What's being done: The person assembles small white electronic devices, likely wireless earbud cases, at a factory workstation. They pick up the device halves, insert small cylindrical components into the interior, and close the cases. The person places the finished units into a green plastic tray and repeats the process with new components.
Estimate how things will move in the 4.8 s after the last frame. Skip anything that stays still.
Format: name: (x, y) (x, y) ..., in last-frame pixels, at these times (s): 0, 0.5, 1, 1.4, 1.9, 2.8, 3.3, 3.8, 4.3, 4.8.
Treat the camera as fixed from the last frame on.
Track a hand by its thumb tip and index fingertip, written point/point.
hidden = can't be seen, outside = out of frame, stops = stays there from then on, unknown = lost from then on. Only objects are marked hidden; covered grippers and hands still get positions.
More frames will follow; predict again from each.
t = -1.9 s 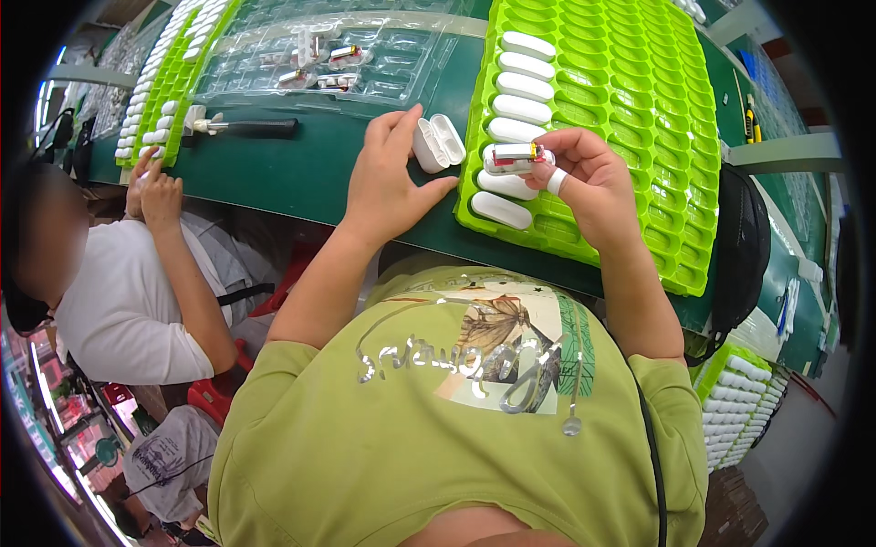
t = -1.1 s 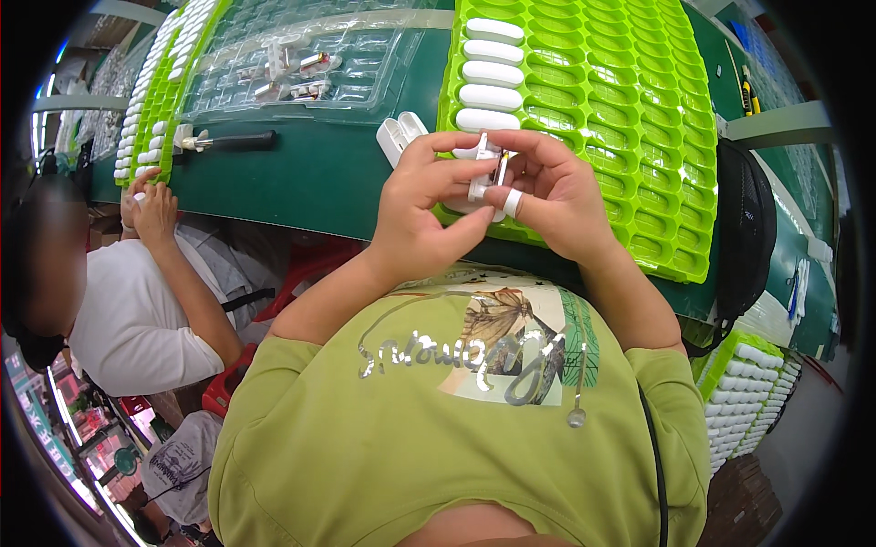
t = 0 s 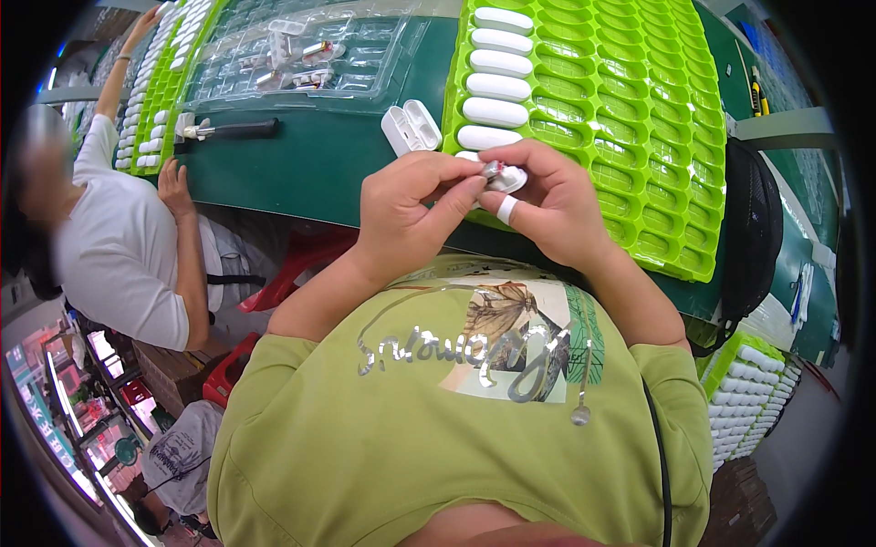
white inner insert with battery and red circuit board: (498, 175) (497, 205) (500, 190) (499, 193) (506, 192) (505, 185) (490, 157) (497, 165) (507, 181) (520, 191)
left hand: (472, 186)/(476, 168) (472, 206)/(473, 194) (474, 192)/(472, 183) (476, 194)/(477, 184) (481, 188)/(483, 185) (472, 170)/(478, 167) (488, 186)/(482, 146) (484, 149)/(497, 147) (488, 147)/(497, 163) (508, 156)/(503, 163)
right hand: (483, 200)/(479, 154) (484, 230)/(481, 194) (487, 215)/(477, 180) (492, 218)/(480, 180) (498, 213)/(485, 174) (509, 194)/(489, 153) (516, 183)/(522, 148) (493, 186)/(506, 158) (496, 202)/(526, 170) (513, 189)/(533, 164)

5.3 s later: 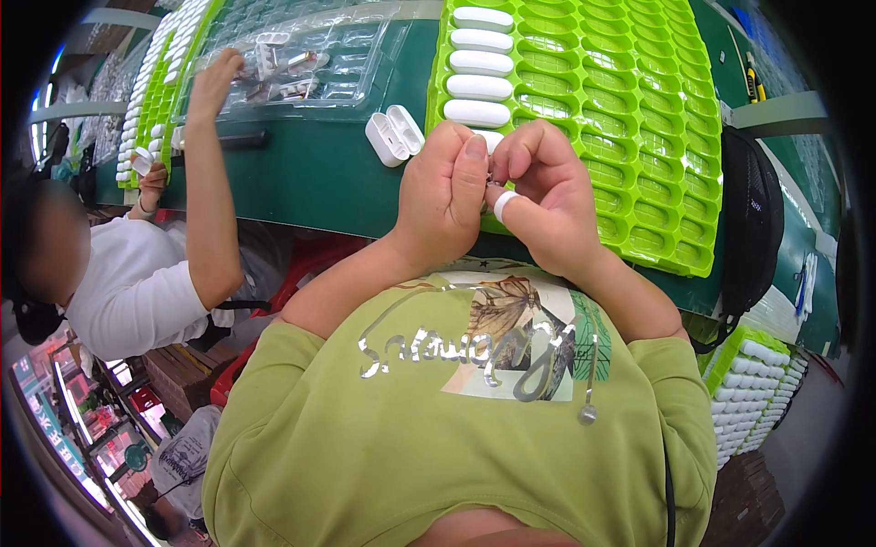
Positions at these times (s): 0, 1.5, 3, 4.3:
white inner insert with battery and red circuit board: (491, 179) hidden (476, 172) (466, 167)
left hand: (475, 144)/(479, 162) (414, 85)/(425, 110) (457, 156)/(470, 156) (451, 168)/(474, 147)
right hand: (492, 196)/(511, 170) (515, 241)/(510, 221) (506, 160)/(498, 127) (496, 179)/(491, 163)

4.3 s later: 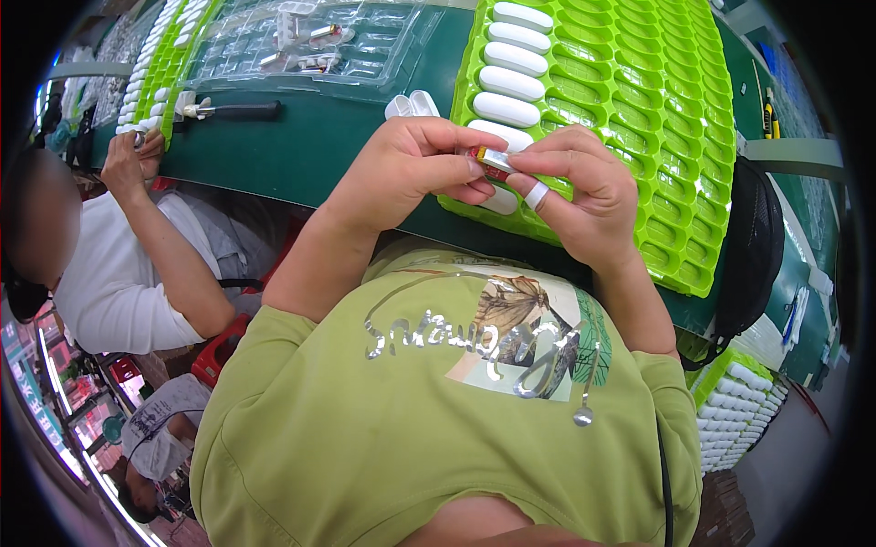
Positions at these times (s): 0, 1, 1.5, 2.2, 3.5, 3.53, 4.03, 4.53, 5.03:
white inner insert with battery and red circuit board: (491, 163) (495, 154) (502, 142) (484, 161) (477, 165) (478, 165) (503, 165) (511, 184) (502, 163)
left hand: (476, 162)/(500, 143) (467, 127)/(491, 134) (463, 121)/(488, 119) (481, 175)/(496, 146) (482, 182)/(495, 160) (482, 183)/(494, 161) (475, 163)/(490, 151) (491, 208)/(507, 176) (490, 180)/(498, 153)
right hand: (520, 179)/(518, 163) (522, 173)/(520, 144) (519, 162)/(524, 128) (515, 179)/(505, 155) (509, 188)/(512, 172) (509, 187)/(511, 171) (512, 187)/(526, 140) (520, 201)/(533, 159) (517, 180)/(523, 146)

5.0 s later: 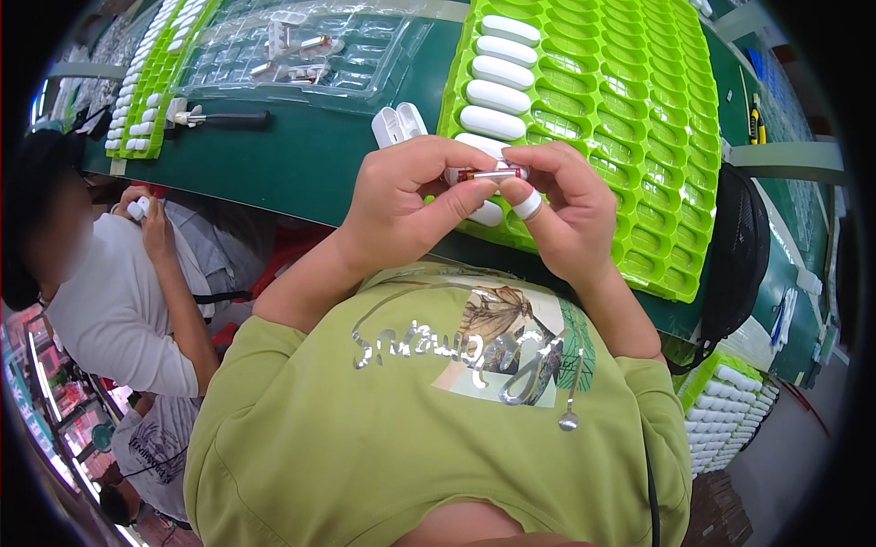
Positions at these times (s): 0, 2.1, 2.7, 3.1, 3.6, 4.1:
white inner insert with battery and red circuit board: (487, 175) (465, 175) (498, 189) (504, 195) (498, 212) (460, 190)
left hand: (475, 192)/(484, 166) (440, 165)/(480, 170) (481, 182)/(500, 195) (487, 186)/(503, 199) (481, 201)/(499, 215) (444, 189)/(460, 180)
right hand: (502, 192)/(508, 159) (472, 218)/(475, 139) unknown

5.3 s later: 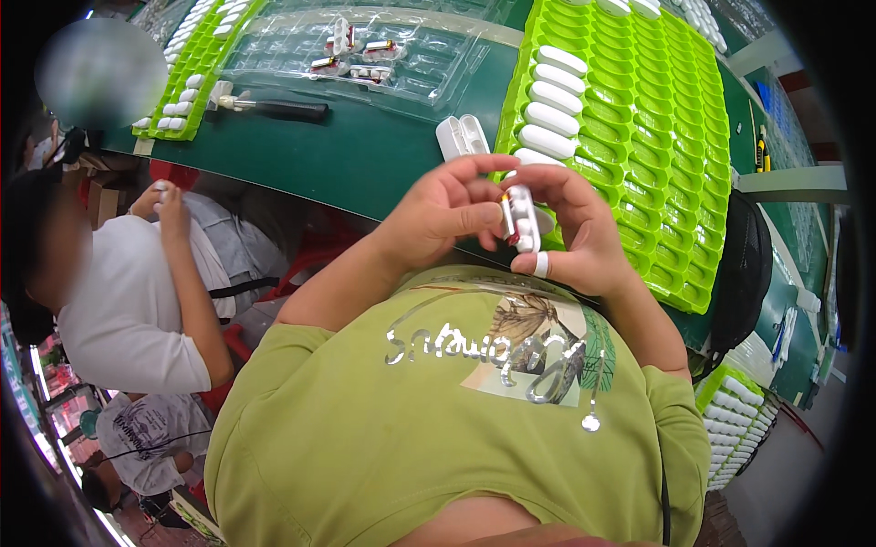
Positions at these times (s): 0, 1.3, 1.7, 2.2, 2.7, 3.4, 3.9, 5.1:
white earbud case shell with hinged lid: (463, 138) (597, 169) (605, 177) (606, 184) (607, 189) (606, 183) (605, 177) (603, 190)
white inner insert with battery and red circuit board: (520, 219) (622, 175) (617, 181) (619, 190) (620, 195) (621, 188) (619, 183) (609, 195)
left hand: (494, 217)/(512, 165) (582, 203)/(609, 133) (590, 215)/(611, 147) (589, 220)/(612, 156) (588, 223)/(613, 158) (586, 221)/(611, 152) (587, 215)/(610, 146) (574, 227)/(601, 160)
right hand: (515, 265)/(521, 175) (610, 211)/(638, 142) (604, 219)/(627, 148) (609, 227)/(629, 157) (608, 237)/(626, 163) (603, 229)/(627, 153) (605, 220)/(631, 152) (600, 228)/(622, 163)

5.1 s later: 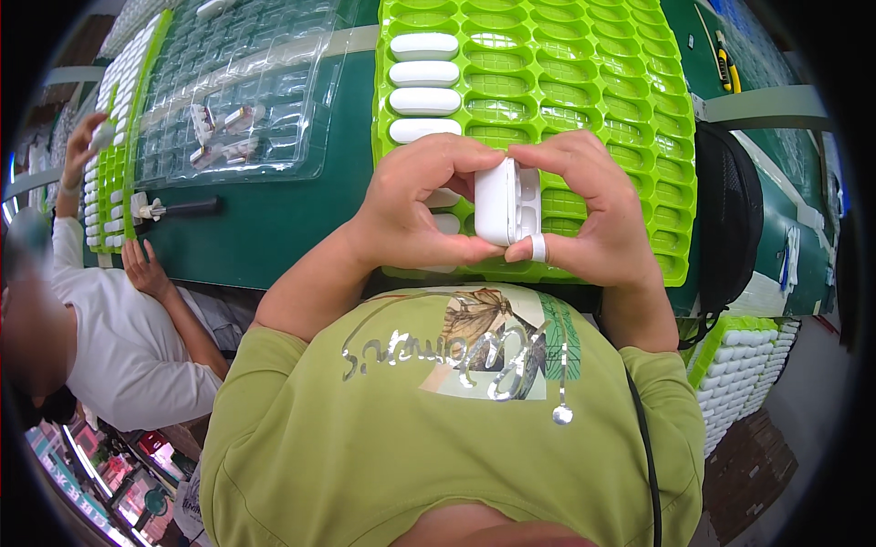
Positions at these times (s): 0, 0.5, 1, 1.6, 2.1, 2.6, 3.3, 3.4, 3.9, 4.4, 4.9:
white earbud case shell with hinged lid: (502, 201) (502, 200) (500, 178) (502, 120) (598, 110) hidden (472, 20) (453, 37) (484, 109) (475, 131) (488, 117)
white inner insert with battery and red circuit board: (515, 201) hidden hidden hidden hidden hidden hidden (456, 56) hidden hidden hidden
left hand: (485, 247)/(496, 158) (494, 238)/(500, 162) (502, 236)/(510, 116) (521, 164)/(445, 79) unknown
right hand: (510, 248)/(520, 159) (512, 240)/(515, 162) (512, 218)/(506, 146) (529, 170)/(557, 94) unknown

